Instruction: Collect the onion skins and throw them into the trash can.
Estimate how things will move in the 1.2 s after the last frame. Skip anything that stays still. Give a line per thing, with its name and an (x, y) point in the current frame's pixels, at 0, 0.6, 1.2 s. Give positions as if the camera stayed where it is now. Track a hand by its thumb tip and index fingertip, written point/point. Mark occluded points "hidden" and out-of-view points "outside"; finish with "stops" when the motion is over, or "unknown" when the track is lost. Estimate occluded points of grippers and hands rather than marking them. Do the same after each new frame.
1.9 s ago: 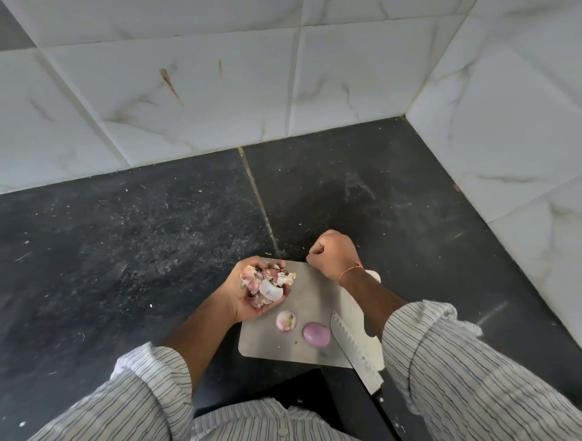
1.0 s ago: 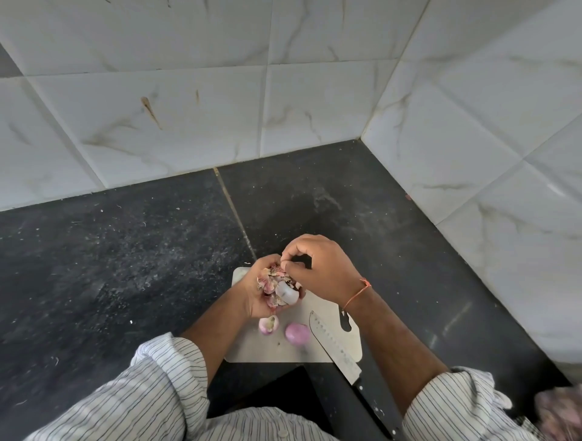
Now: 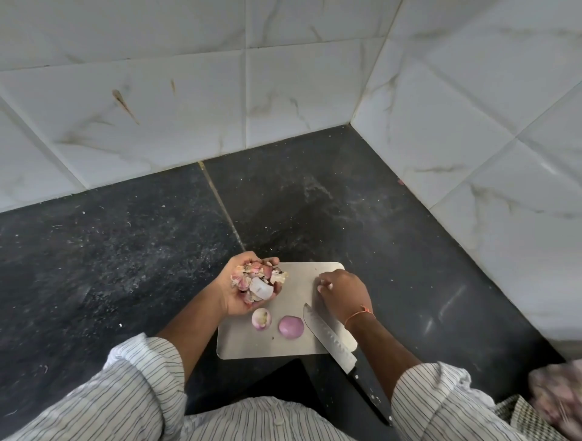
bunch of onion skins: (257, 281) (238, 282) (273, 274)
left hand: (263, 263)/(277, 267) (242, 262)/(258, 266) (277, 255)/(288, 257)
right hand: (329, 283)/(321, 289) (317, 263)/(315, 269) (289, 257)/(291, 238)

